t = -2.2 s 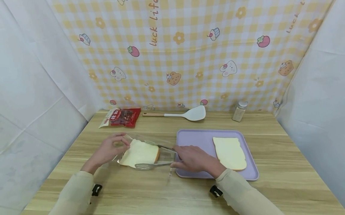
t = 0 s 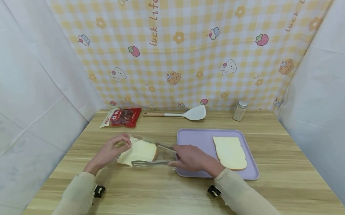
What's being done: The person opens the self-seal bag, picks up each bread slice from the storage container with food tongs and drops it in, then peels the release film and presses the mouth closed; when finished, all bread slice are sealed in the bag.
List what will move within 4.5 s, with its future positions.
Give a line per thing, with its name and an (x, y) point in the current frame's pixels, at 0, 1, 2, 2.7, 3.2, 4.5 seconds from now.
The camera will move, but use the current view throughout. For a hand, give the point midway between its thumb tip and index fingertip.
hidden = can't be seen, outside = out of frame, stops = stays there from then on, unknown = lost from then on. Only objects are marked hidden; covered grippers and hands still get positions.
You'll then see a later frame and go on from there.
metal food tongs: (159, 155) (155, 153) (156, 153) (156, 153) (161, 151) (179, 152)
right hand: (169, 161) (163, 158) (163, 156) (163, 157) (168, 153) (186, 157)

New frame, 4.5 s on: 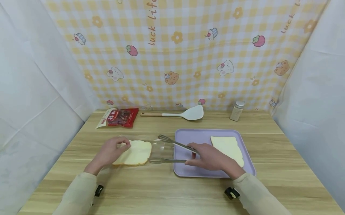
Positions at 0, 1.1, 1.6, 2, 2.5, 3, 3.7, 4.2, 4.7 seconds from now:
metal food tongs: (177, 152) (241, 160) (248, 169) (243, 171) (239, 170) (239, 168) (235, 169) (227, 167) (212, 163)
white bread slice: (227, 150) (227, 150) (227, 150) (227, 150) (225, 151) (223, 150) (218, 146) (206, 147) (187, 150)
right hand: (184, 157) (248, 168) (256, 184) (247, 186) (245, 182) (246, 179) (242, 180) (236, 178) (222, 172)

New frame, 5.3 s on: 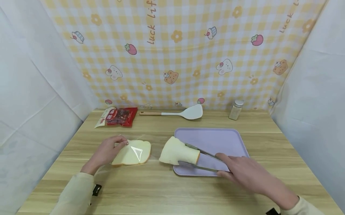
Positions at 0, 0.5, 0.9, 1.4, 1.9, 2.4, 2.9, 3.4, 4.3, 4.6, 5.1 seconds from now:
metal food tongs: (205, 160) (204, 160) (202, 159) (198, 160) (197, 160) (197, 161) (196, 160) (197, 161) (194, 159) stops
white bread slice: (178, 152) (178, 154) (176, 154) (171, 155) (170, 155) (170, 155) (169, 155) (170, 156) (167, 156) stops
left hand: (124, 144) (125, 144) (126, 144) (126, 144) (135, 145) (140, 150) (131, 149) (130, 146) stops
right hand: (215, 167) (214, 165) (213, 162) (208, 162) (208, 164) (208, 165) (207, 165) (207, 165) (204, 161) stops

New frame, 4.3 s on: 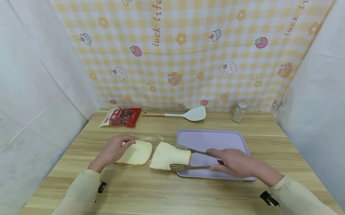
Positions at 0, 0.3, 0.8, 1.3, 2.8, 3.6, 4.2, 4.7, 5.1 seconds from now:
metal food tongs: (196, 159) (195, 158) (196, 160) (196, 158) (187, 157) (182, 158) (180, 155) (173, 156) (167, 155)
white bread slice: (170, 156) (168, 156) (169, 158) (170, 159) (160, 155) (155, 158) (153, 154) (147, 155) (142, 154)
right hand: (206, 162) (206, 160) (206, 161) (205, 158) (194, 158) (191, 159) (188, 157) (180, 157) (174, 156)

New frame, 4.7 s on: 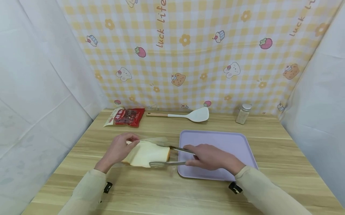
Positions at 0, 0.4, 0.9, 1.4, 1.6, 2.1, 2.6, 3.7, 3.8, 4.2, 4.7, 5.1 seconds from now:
metal food tongs: (176, 156) (170, 155) (169, 154) (165, 154) (165, 154) (162, 152) (161, 151) (159, 151) (159, 151) (159, 152) (159, 152) (164, 150)
white bread slice: (150, 155) (145, 154) (144, 153) (142, 152) (141, 153) stops
right hand: (182, 157) (177, 156) (175, 156) (172, 155) (170, 155) (168, 153) (167, 153) (166, 152) (165, 151) (165, 152) (165, 152) (171, 151)

